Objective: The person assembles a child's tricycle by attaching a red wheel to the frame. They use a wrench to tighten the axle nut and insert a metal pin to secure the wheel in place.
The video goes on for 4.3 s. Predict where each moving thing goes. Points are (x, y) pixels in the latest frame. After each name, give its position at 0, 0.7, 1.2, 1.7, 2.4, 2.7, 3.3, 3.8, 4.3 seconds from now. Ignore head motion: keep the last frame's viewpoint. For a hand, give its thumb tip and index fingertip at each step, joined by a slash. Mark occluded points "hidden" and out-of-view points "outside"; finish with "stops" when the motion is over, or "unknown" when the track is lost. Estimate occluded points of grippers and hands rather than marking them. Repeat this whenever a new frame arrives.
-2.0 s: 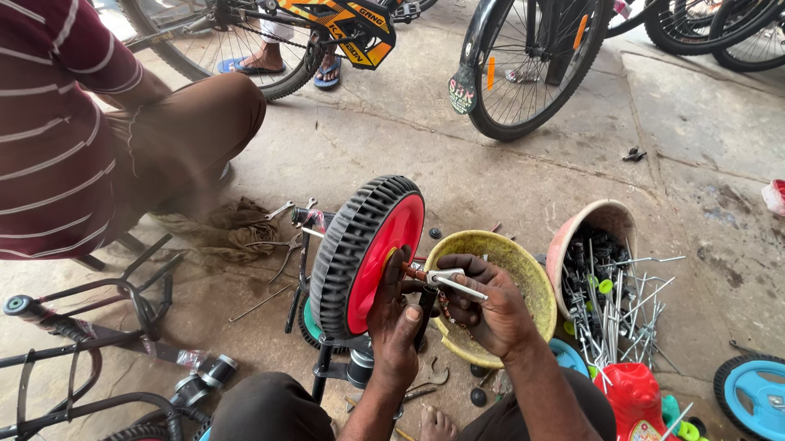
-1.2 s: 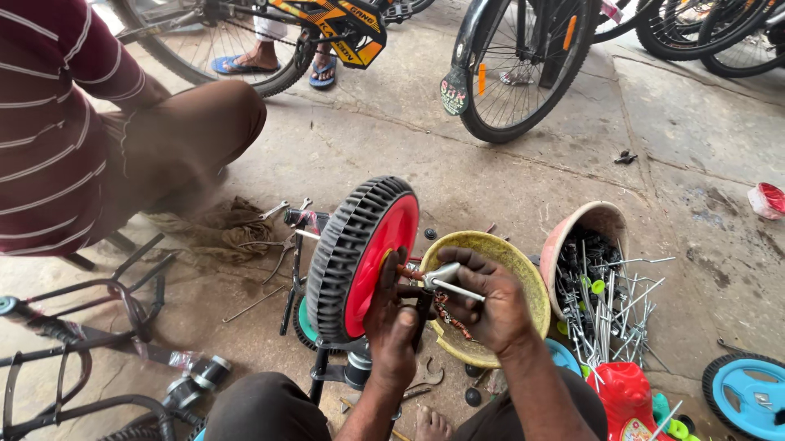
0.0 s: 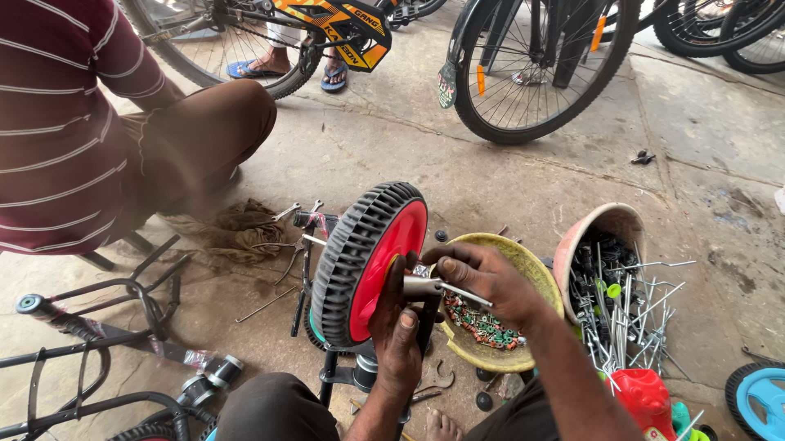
silver metal axle bracket: (421, 285) (431, 286) (533, 280) hidden hidden hidden (497, 283) (490, 277) (477, 282)
left hand: (408, 315)/(399, 259) (410, 315)/(403, 259) (402, 313)/(397, 255) (402, 310)/(399, 256) (394, 307)/(392, 254) stops
right hand: (445, 263)/(425, 266) (435, 305)/(438, 278) (534, 289)/(516, 269) (419, 293)/(426, 276) (533, 301)/(533, 284) (545, 286)/(542, 284) (519, 276)/(501, 260) (512, 270)/(490, 260) (489, 288)/(474, 272)

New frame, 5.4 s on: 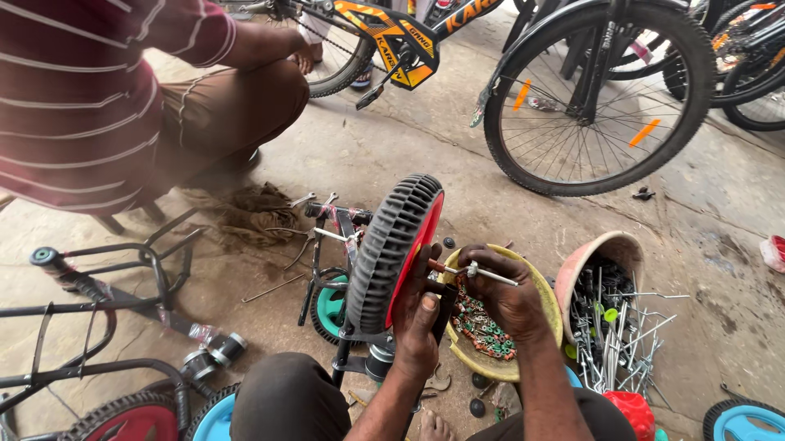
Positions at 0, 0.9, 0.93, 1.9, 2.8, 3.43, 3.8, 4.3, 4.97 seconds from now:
red wheel with black tyre and crank axle: (395, 254) (396, 256) (395, 256) (393, 250) (393, 245) (405, 245) (404, 249) (422, 258) (438, 277)
black tricycle frame with fork and handlebar: (373, 361) (373, 356) (372, 356) (376, 353) (376, 355) (381, 353) (379, 353) (385, 358) (390, 362)
silver metal axle bracket: (471, 269) (468, 269) (467, 268) (444, 274) (449, 263) (465, 261) (460, 272) (474, 285) (483, 305)
left hand: (431, 298)/(425, 248) (438, 302)/(435, 253) (438, 302)/(435, 254) (430, 291)/(427, 247) (435, 290)/(430, 266) (457, 303)/(451, 285) (455, 301)/(450, 280) (473, 306)/(462, 286) (475, 322)/(478, 304)
right hand: (474, 281)/(474, 257) (478, 274)/(467, 246) (476, 275)/(465, 248) (458, 278)/(459, 258) (449, 270)/(456, 267) (459, 272)/(458, 271) (459, 281)/(455, 282) (482, 296)/(477, 290) (493, 308)/(487, 285)

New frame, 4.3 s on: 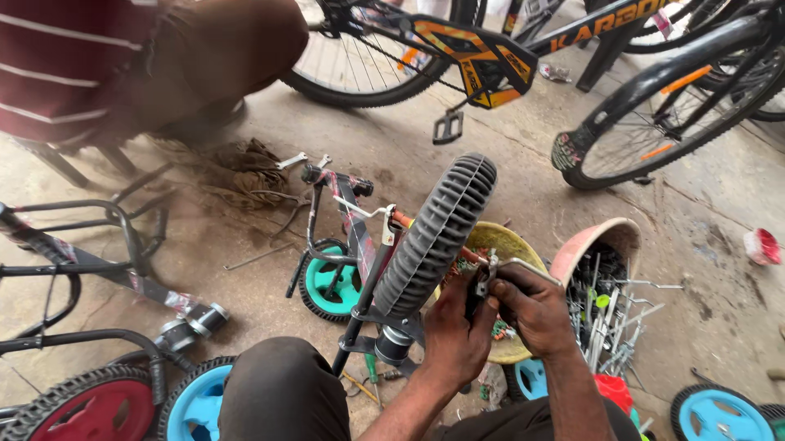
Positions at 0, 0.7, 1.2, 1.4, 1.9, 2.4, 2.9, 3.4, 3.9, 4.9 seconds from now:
red wheel with black tyre and crank axle: (434, 236) (449, 258) (455, 257) (444, 251) (438, 239) (487, 275) (421, 262) (415, 257) (422, 253) (414, 265)
black tricycle frame with fork and handlebar: (389, 343) (393, 346) (399, 348) (392, 337) (417, 347) (441, 356) (414, 356) (411, 353) (414, 348) (404, 358)
silver metal axle bracket: (488, 269) (495, 290) (503, 277) (498, 273) (489, 262) (480, 269) (471, 276) (462, 265) (467, 254) hidden
left hand: (492, 296)/(480, 272) (490, 311)/(493, 291) (501, 335)/(488, 301) (447, 369)/(444, 347) (381, 235)/(374, 216) (439, 263)/(450, 271) (362, 246)/(386, 255) (358, 245)/(380, 252) (342, 241)/(364, 239) (333, 262)/(336, 261)
right hand: (497, 282)/(490, 275) (506, 294)/(500, 269) (506, 289)/(496, 289) (500, 287)/(486, 279) (490, 272)/(471, 273) (510, 304)/(504, 290) (465, 293)/(452, 274) (457, 281)/(445, 260) (466, 276)/(454, 257) (456, 272)/(441, 264)

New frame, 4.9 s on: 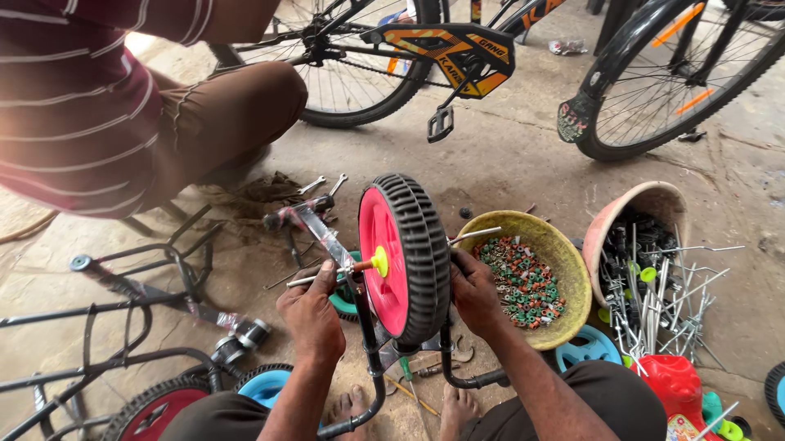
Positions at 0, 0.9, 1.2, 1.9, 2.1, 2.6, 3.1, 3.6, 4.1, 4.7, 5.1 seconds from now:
red wheel with black tyre and crank axle: (405, 260) (389, 289) (380, 297) (391, 300) (396, 307) (404, 253) (393, 261) (413, 256) (422, 256) (409, 260) (408, 257)
black tricycle frame with fork and handlebar: (405, 348) (406, 379) (398, 388) (418, 383) (428, 388) (411, 350) (410, 350) (415, 344) (416, 345) (423, 347) (434, 336)
silver metal axle bracket: hidden (433, 270) (425, 277) (451, 277) (452, 293) (455, 256) (452, 254) (465, 257) stops
left hand: (328, 267)/(332, 266) (340, 318)/(323, 311) (331, 320)/(306, 306) (334, 315)/(330, 310) (343, 317)/(338, 314) (321, 248)/(311, 236) (335, 248)/(354, 243) (360, 230)/(377, 249) (349, 231)/(362, 237) (361, 252)/(367, 250) (370, 246)/(384, 245)
right hand: (446, 260)/(433, 256) (430, 286)/(421, 275) (422, 297)/(410, 284) (441, 301)/(436, 291) (444, 312)/(439, 299) (449, 270)/(439, 266) (446, 277)/(431, 259) (465, 270)/(444, 264) (469, 270)/(450, 269) (469, 270)/(449, 263) (467, 272)/(450, 263)

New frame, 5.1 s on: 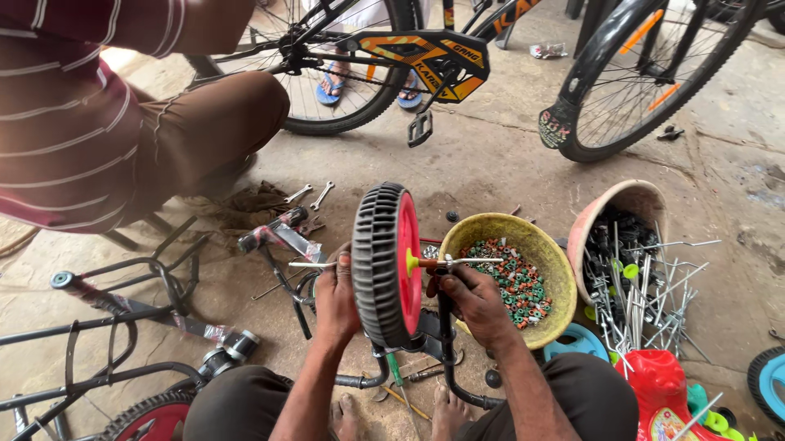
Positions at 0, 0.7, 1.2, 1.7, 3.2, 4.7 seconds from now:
red wheel with black tyre and crank axle: (386, 265) (413, 243) (411, 243) (389, 246) (327, 217) (325, 236)
black tricycle frame with fork and handlebar: (415, 343) (424, 328) (422, 330) (402, 331) (355, 380) (366, 378)
silver metal axle bracket: (446, 263) (463, 246) (464, 249) (442, 250) hidden hidden
small metal bolt pin: hidden hidden hidden hidden (451, 264) (342, 281)
left hand: (349, 255)/(363, 253) (401, 330)/(387, 307) (411, 358)/(400, 357) (452, 288)/(443, 264) (320, 300)/(353, 293) (325, 283)/(341, 287)
right hand: (444, 278)/(429, 269) (456, 261)/(449, 264) (457, 261)/(449, 262) (448, 253)/(441, 261) (464, 261)/(458, 253) (354, 279)/(352, 268)

